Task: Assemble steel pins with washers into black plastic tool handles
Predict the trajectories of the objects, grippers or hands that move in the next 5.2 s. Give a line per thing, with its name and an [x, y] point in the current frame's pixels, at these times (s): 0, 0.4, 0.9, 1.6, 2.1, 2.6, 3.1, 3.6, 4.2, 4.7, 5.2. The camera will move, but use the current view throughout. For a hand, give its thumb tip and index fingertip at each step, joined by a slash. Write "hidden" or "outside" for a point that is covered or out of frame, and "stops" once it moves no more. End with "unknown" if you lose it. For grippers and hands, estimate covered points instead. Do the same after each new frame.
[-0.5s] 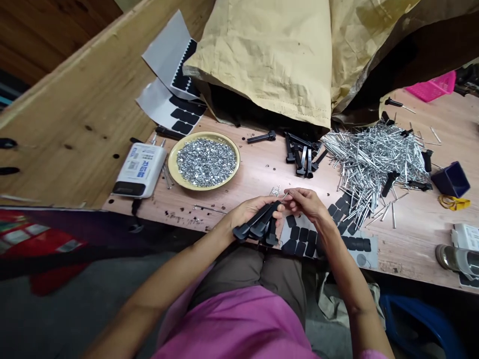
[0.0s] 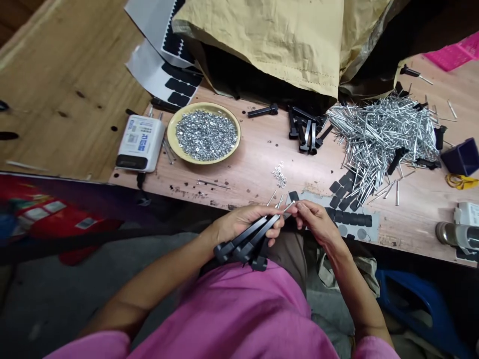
bunch of black plastic handles with steel pins: [249, 240] [246, 240] [259, 229] [278, 204] [292, 205] [275, 218] [272, 223] [271, 224] [270, 227] [246, 208] [259, 203]
black plastic handle with steel pin: hidden hidden hidden hidden [306, 189] [328, 241] [320, 241] [312, 240] [309, 246] [294, 246] [280, 245]
left hand: [288, 212]/[296, 215] [287, 213]/[289, 216] [295, 207]/[294, 210] [298, 180]/[298, 178] [300, 172]/[296, 174] [294, 185]/[293, 186] [292, 192]/[291, 191] [289, 191]/[288, 190] [290, 194]/[289, 194] [256, 170]/[259, 172] [263, 181]/[274, 174]
right hand: [297, 202]/[291, 211] [292, 198]/[293, 205] [302, 190]/[293, 191] [307, 185]/[304, 194] [307, 193]/[304, 180] [330, 241]/[326, 240] [355, 239]/[353, 240] [318, 239]/[315, 237] [311, 246]/[307, 247] [286, 244]/[282, 245] [270, 232]/[267, 231]

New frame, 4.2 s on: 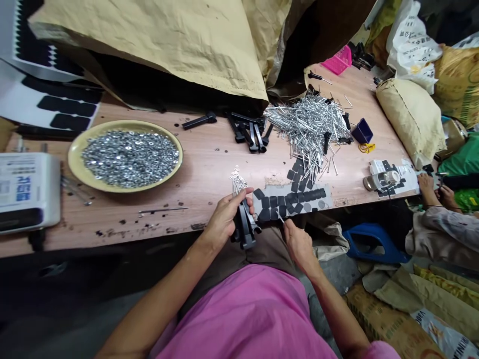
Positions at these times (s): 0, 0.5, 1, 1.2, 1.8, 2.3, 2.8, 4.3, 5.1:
bunch of black plastic handles with steel pins: [245, 223] [214, 215] [226, 208] [230, 203] [249, 189] [250, 183] [248, 175] [260, 183] hidden
black plastic handle with steel pin: [285, 228] [273, 234] [260, 240] [254, 242] hidden hidden [292, 186] [304, 153] [277, 165]
left hand: [252, 187]/[252, 189] [212, 176]/[216, 177] [223, 186]/[232, 176] [222, 179]/[229, 170] [229, 166]/[233, 158] [229, 161]/[237, 160] [225, 163]/[232, 160] [245, 169]/[248, 168] [229, 174]/[207, 153]
right hand: [286, 227]/[284, 230] [265, 237]/[263, 240] [246, 234]/[244, 235] [255, 241]/[252, 244] [262, 195]/[259, 192] [264, 178]/[263, 181] [289, 185]/[284, 175] [303, 151]/[302, 146] [275, 164]/[281, 146]

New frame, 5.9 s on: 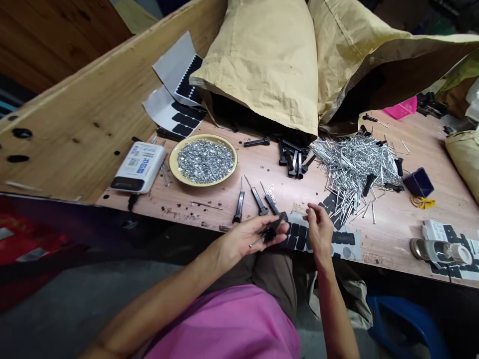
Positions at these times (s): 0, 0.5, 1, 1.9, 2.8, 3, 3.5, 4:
black plastic handle with steel pin: [272, 228] [256, 248] [252, 244] [271, 250] [288, 265] [286, 269] [281, 283] [273, 286]
left hand: [277, 220]/[281, 219] [272, 237]/[273, 240] [263, 228]/[268, 224] [278, 232]/[283, 227] [284, 243]/[285, 243] unknown
right hand: [311, 208]/[306, 205] [272, 188]/[267, 187] [291, 190]/[289, 188] [314, 259]/[317, 263] [312, 247]/[308, 247] [305, 249]/[301, 248] [327, 246]/[331, 248] [308, 241]/[313, 239]

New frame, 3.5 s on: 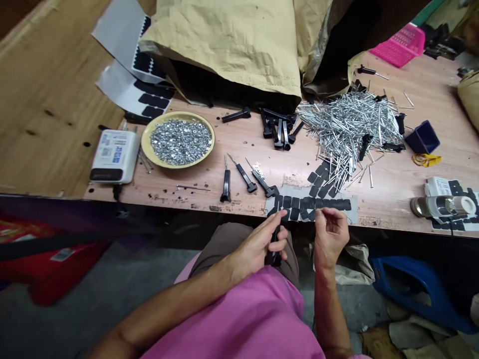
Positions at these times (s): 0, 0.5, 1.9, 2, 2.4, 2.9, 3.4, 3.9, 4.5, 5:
black plastic handle with steel pin: [275, 247] [268, 251] [277, 226] [277, 226] [279, 225] [286, 217] [286, 213] [285, 213] [285, 229] [306, 233]
left hand: [284, 214]/[292, 216] [296, 221]/[299, 218] [291, 223]/[297, 222] [291, 223]/[298, 223] [289, 220]/[297, 217] [293, 216]/[298, 214] [289, 215]/[299, 213] [288, 213]/[298, 211] [302, 211]/[306, 215] [296, 226]/[299, 219]
right hand: [319, 210]/[324, 211] [299, 207]/[306, 205] [298, 216]/[292, 216] [298, 215]/[291, 217] [300, 212]/[293, 213] [300, 208]/[294, 210] [298, 208]/[293, 208] [299, 204]/[294, 200] [295, 217]/[292, 209] [305, 233]/[297, 235]

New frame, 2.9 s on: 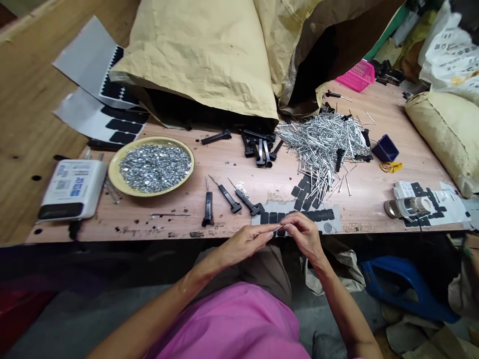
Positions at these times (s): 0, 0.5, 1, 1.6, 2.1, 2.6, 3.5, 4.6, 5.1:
black plastic handle with steel pin: [271, 234] [271, 231] [269, 231] [271, 247] [293, 247] [287, 245] hidden [327, 255] hidden
black plastic handle with steel pin: [248, 202] [248, 202] [248, 202] [248, 202] [248, 202] [248, 202] [248, 202] [234, 205] [218, 224]
left hand: [277, 233]/[283, 229] [274, 233]/[284, 228] [273, 230]/[283, 227] [286, 227]/[290, 230] [282, 242]/[285, 234] [248, 224]/[253, 217] [234, 217]/[240, 209] [237, 203]/[237, 203] [225, 202]/[225, 203]
right hand: [284, 224]/[279, 227] [282, 224]/[278, 225] [282, 220]/[277, 217] [280, 234]/[277, 225] [292, 247]/[285, 251] [283, 246]/[277, 251] unknown

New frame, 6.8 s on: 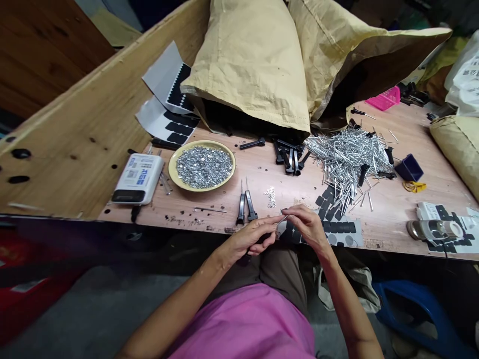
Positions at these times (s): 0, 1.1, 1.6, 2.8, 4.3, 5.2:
black plastic handle with steel pin: [256, 244] [270, 238] [271, 233] [309, 254] [344, 297] hidden
black plastic handle with steel pin: [250, 205] [250, 205] [250, 205] [250, 205] [248, 203] [247, 223]
left hand: [280, 226]/[287, 216] [281, 231]/[289, 225] [282, 225]/[290, 222] [288, 244]/[291, 238] [250, 200]/[244, 198] [265, 206]/[260, 206]
right hand: [288, 215]/[280, 214] [289, 221]/[287, 224] [288, 217]/[284, 211] [307, 253]/[300, 257] [343, 278]/[337, 278] [278, 204]/[273, 206]

